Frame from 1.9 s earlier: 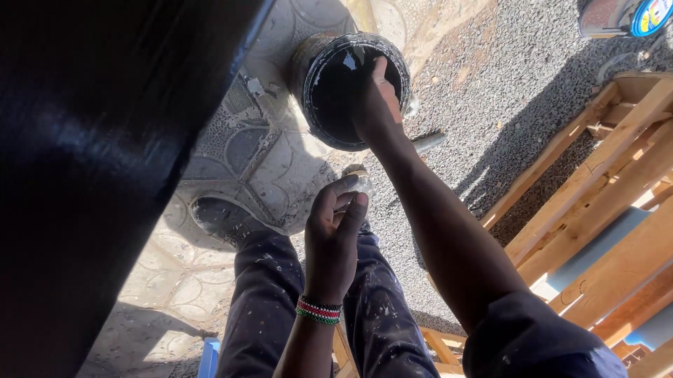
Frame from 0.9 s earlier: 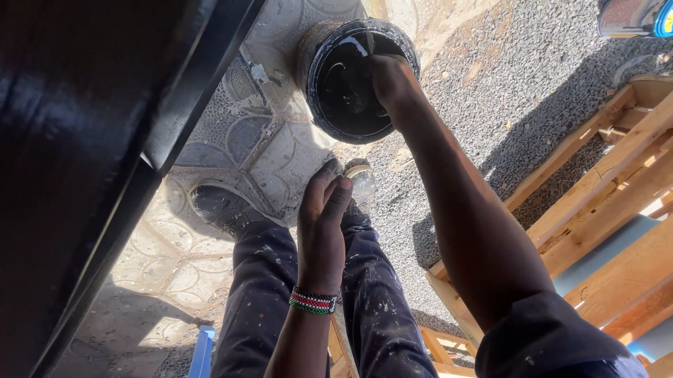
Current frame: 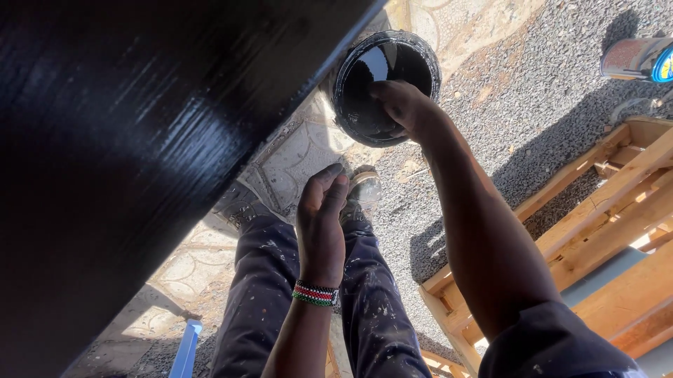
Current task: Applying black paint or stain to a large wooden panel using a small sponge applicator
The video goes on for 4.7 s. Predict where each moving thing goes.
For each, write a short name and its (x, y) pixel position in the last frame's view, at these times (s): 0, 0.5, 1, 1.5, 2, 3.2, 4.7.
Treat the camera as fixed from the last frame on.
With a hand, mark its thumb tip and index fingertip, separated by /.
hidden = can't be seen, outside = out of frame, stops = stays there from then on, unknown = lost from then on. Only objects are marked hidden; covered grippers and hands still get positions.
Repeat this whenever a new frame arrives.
paint-soaked orange sponge applicator: (376, 105) (373, 80) (378, 96) (383, 113) (382, 113) hidden hidden
left hand: (343, 175)/(342, 165) (374, 190)/(362, 167) (369, 185)/(356, 171) (365, 182)/(355, 171) (352, 181)/(344, 170) unknown
right hand: (367, 98)/(363, 100) (373, 94)/(372, 74) (388, 80)/(383, 86) (386, 91)/(378, 100) (370, 109)/(365, 101) unknown

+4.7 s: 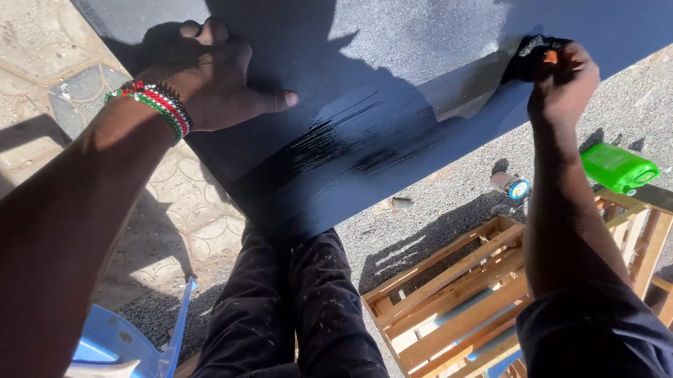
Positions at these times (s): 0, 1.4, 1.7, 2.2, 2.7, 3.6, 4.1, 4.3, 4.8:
paint-soaked orange sponge applicator: (538, 58) (413, 84) (466, 52) (270, 223) (433, 205) hidden hidden (387, 164) (392, 165)
left hand: (297, 102)/(242, 65) (283, 67)/(234, 106) (277, 57)/(234, 95) (270, 76)/(224, 94) (405, 260)/(384, 256) (415, 202)/(403, 197) (415, 197)/(401, 194) stops
right hand: (533, 63)/(526, 60) (414, 107)/(413, 96) (465, 67)/(465, 68) (278, 237)/(271, 240) (445, 199)/(426, 202) (390, 157)/(387, 153) (388, 153)/(389, 157) (393, 161)/(385, 163) (396, 159)/(395, 161)

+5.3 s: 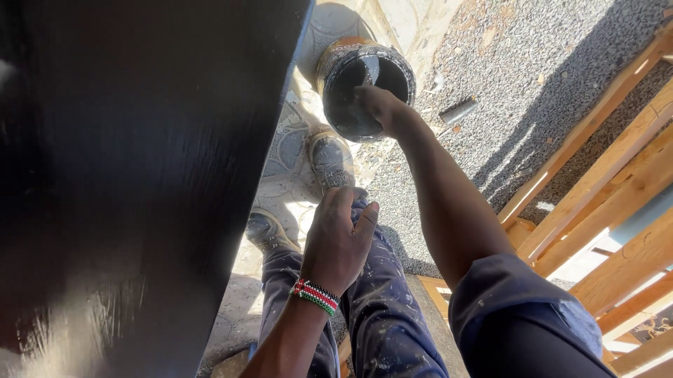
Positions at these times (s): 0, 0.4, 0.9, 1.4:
paint-soaked orange sponge applicator: (361, 103) (490, 149) outside outside
left hand: (374, 200)/(364, 195) (377, 325)/(355, 333) outside outside
right hand: (353, 106)/(348, 111) (509, 121)/(474, 115) outside outside

